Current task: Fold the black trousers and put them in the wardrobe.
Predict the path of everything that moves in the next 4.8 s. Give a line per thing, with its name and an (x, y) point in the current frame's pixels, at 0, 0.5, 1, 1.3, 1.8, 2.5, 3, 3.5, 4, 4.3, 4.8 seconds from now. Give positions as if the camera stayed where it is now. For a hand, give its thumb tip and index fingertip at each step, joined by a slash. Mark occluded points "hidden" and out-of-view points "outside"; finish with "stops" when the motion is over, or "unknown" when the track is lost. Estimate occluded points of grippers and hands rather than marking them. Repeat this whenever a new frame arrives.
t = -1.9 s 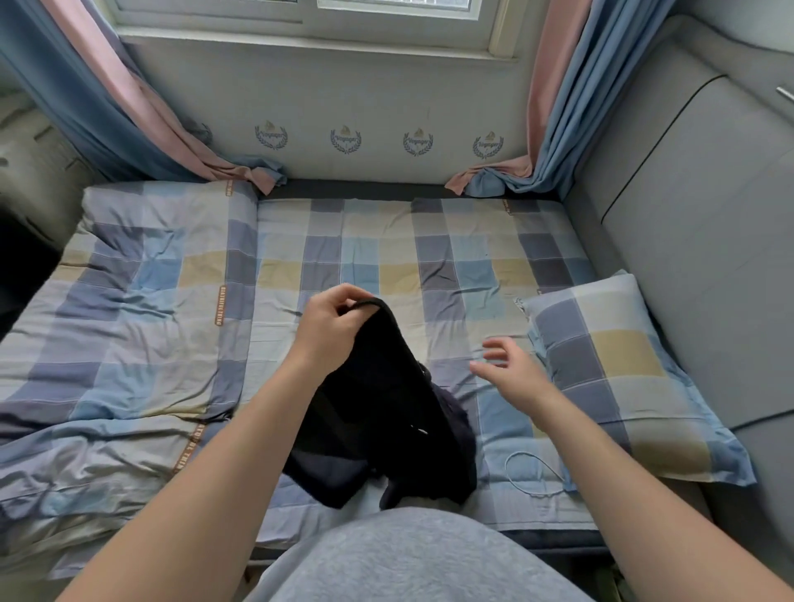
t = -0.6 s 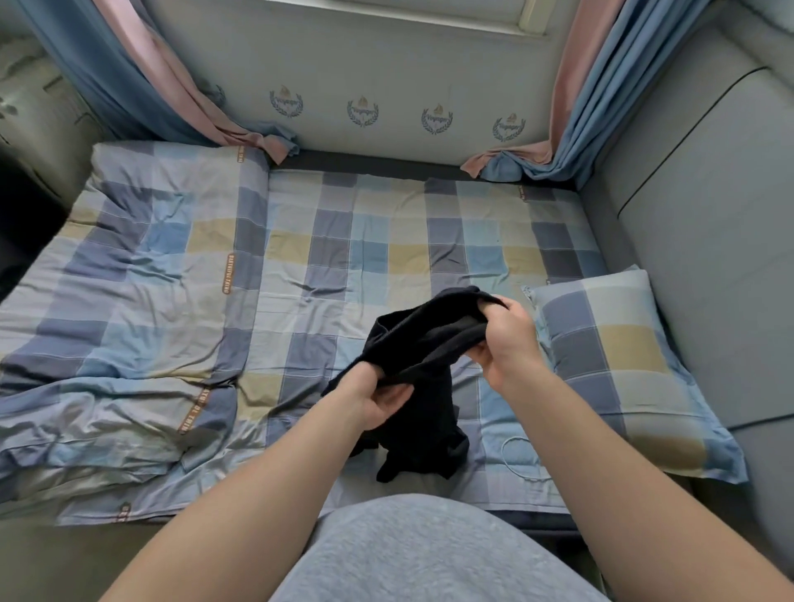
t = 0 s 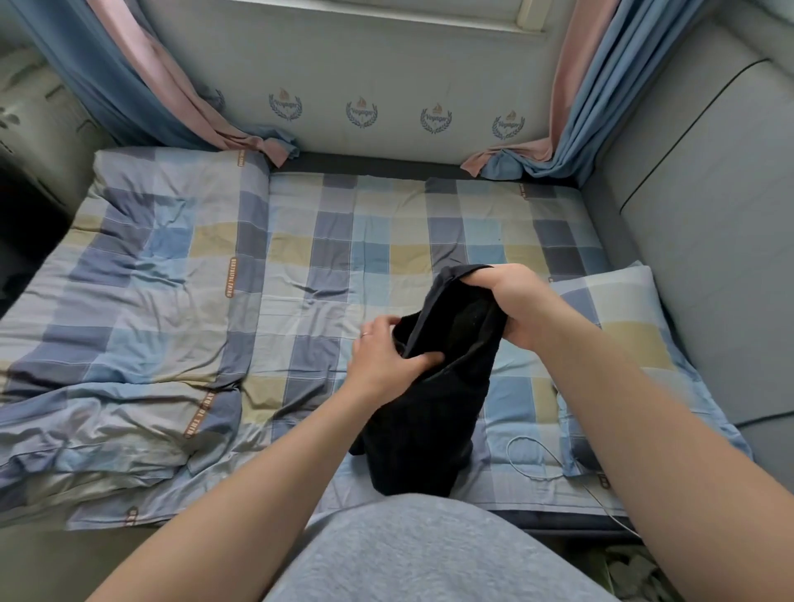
black trousers: (428, 397) (407, 368) (416, 375) (417, 389) (412, 412) (422, 413) (409, 401) (397, 417) (399, 411) stops
left hand: (437, 353)/(397, 322) (337, 294)/(357, 268) (275, 342)/(275, 342) (266, 375)/(262, 368) (311, 405)/(293, 413) (313, 405)/(320, 405) (249, 383)/(251, 375) (231, 397)/(225, 378) (226, 389)/(224, 377) (246, 392)/(244, 378) (230, 388)/(243, 380)
right hand: (460, 280)/(448, 284) (511, 323)/(498, 323) (539, 331)/(529, 319) (566, 345)/(549, 333) (523, 352)/(507, 332) (505, 341)/(512, 325) (571, 370)/(559, 359) (514, 402)/(530, 396) (556, 390)/(551, 383) (534, 383)/(530, 384) (577, 392)/(548, 368)

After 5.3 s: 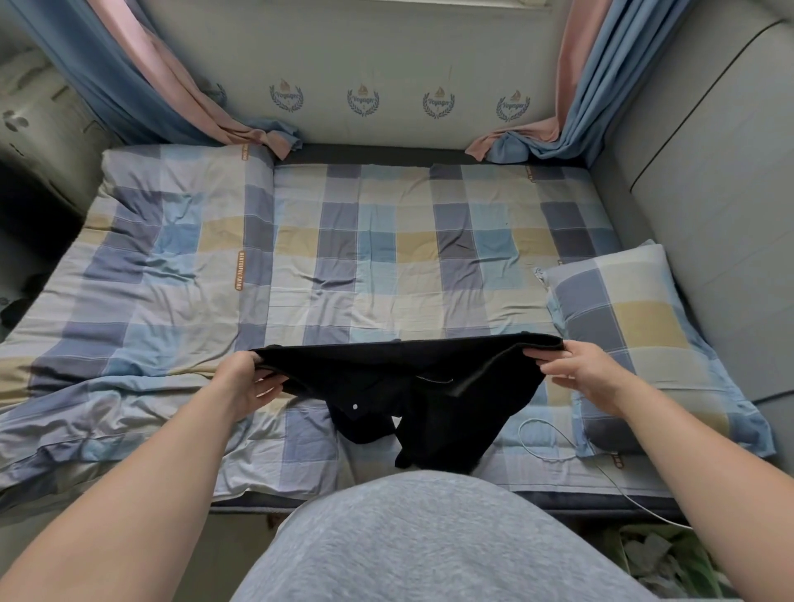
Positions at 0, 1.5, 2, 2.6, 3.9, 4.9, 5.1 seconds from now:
black trousers: (416, 387) outside outside outside outside outside outside
left hand: (259, 365)/(274, 359) outside unknown

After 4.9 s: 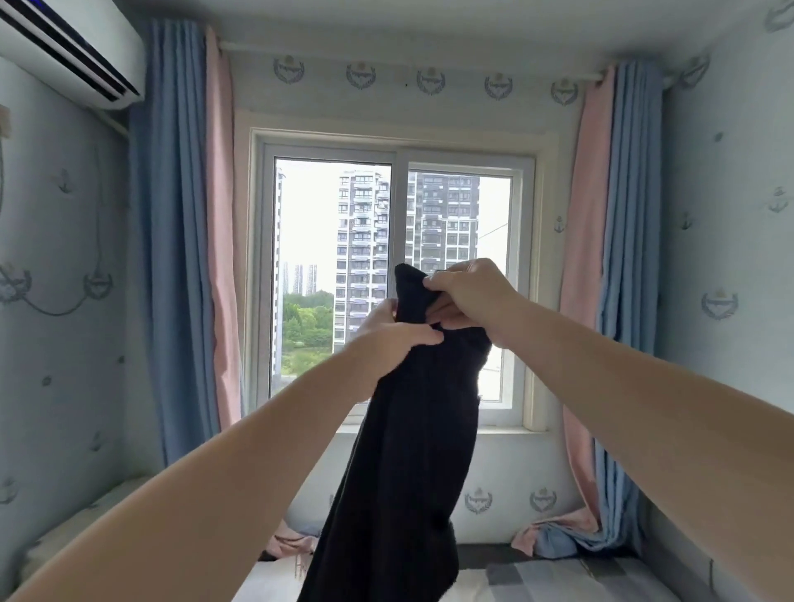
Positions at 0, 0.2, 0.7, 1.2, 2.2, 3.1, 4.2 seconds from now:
black trousers: (403, 453) (417, 456) (450, 508) outside outside outside outside
left hand: (441, 338)/(430, 318) (405, 332)/(408, 314) (389, 309)/(389, 289) (346, 406)/(327, 365) outside outside outside
right hand: (424, 283)/(425, 292) (444, 300)/(449, 295) (513, 343)/(505, 340) (702, 415)/(684, 348) outside outside outside

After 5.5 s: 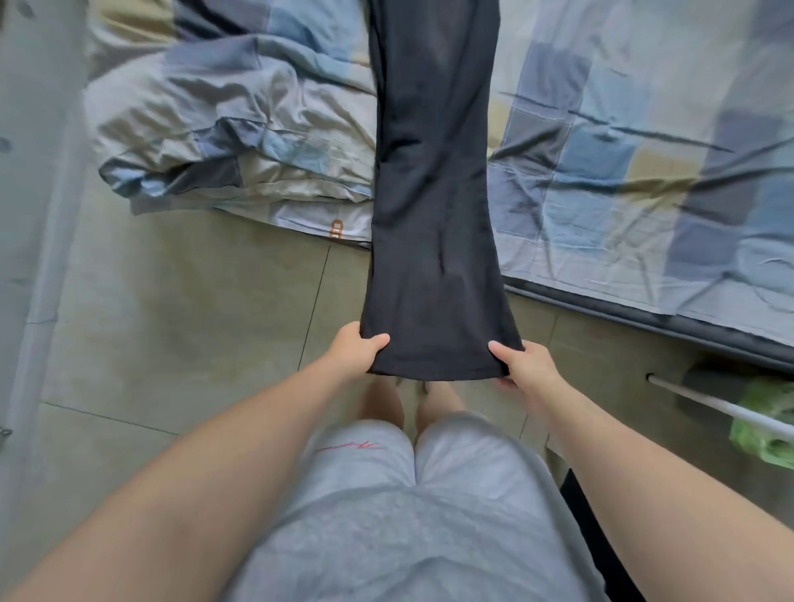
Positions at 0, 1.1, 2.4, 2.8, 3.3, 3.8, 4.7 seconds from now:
black trousers: (434, 186) (398, 442) (403, 134) (408, 114) (409, 138) (409, 138) (411, 157)
left hand: (384, 336)/(377, 333) (309, 582)/(294, 594) (327, 88)/(333, 91) (371, 26)/(378, 26) (385, 70)/(391, 89) (364, 220)/(371, 234) (361, 246)/(354, 251)
right hand: (488, 344)/(489, 342) outside/(461, 595) (544, 123)/(532, 139) (509, 57)/(502, 66) (473, 93)/(460, 108) (435, 224)/(423, 232) (438, 259)/(437, 271)

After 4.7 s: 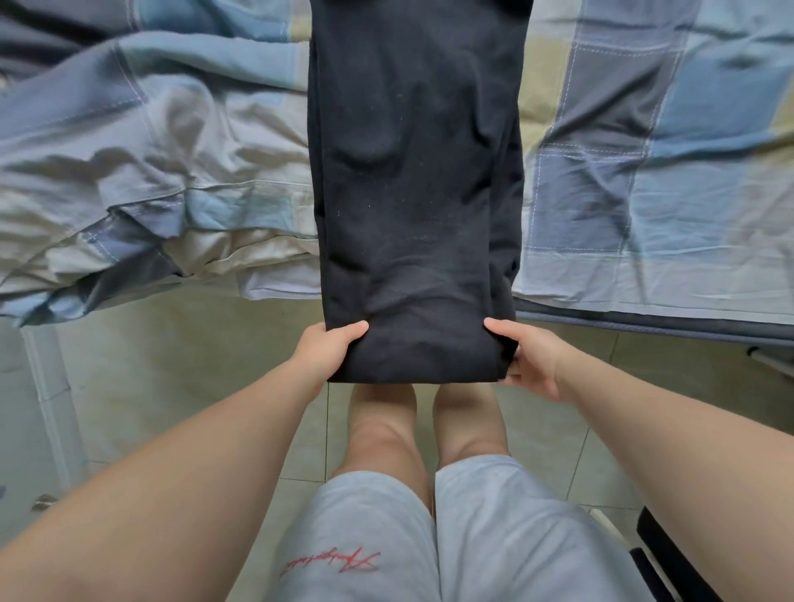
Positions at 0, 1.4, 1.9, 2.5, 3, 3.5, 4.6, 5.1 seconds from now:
black trousers: (418, 199) (429, 46) (425, 53) (432, 75) (438, 328) (571, 551) outside outside
left hand: (366, 323)/(357, 325) (409, 10)/outside (406, 33)/outside (381, 28)/(330, 15) (391, 268)/(354, 272) (545, 432)/(457, 374) outside outside
right hand: (479, 326)/(478, 332) (463, 22)/outside (447, 60)/(472, 3) (501, 62)/(496, 84) (507, 313)/(498, 331) (706, 597)/(640, 547) outside outside

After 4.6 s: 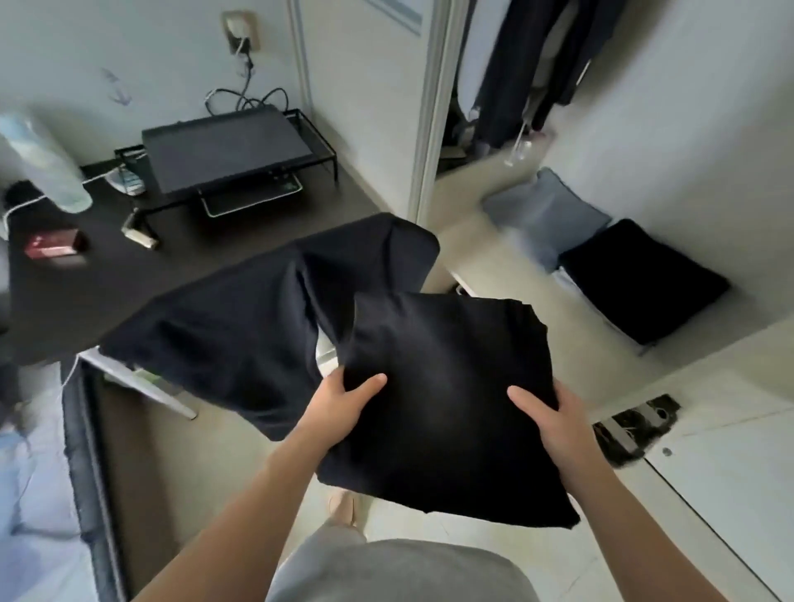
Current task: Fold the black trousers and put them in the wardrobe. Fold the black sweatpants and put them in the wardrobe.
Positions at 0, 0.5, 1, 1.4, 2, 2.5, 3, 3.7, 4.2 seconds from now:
black trousers: (447, 403) (507, 308) (549, 268) (551, 253) (532, 226) (526, 214) stops
left hand: (386, 374)/(372, 372) (471, 250)/(465, 249) (528, 217)/(520, 218) (541, 203)/(535, 204) (523, 186)/(513, 179) (538, 212)/(542, 201) (532, 238)/(535, 225) (519, 274)/(523, 261) (471, 311)/(469, 292)
right hand: (508, 391)/(510, 368) (564, 297)/(576, 297) (604, 247)/(623, 238) (601, 235)/(613, 232) (568, 220)/(572, 224) (541, 222)/(562, 215) (535, 241)/(553, 231) (528, 289)/(550, 275) (491, 315)/(505, 292)

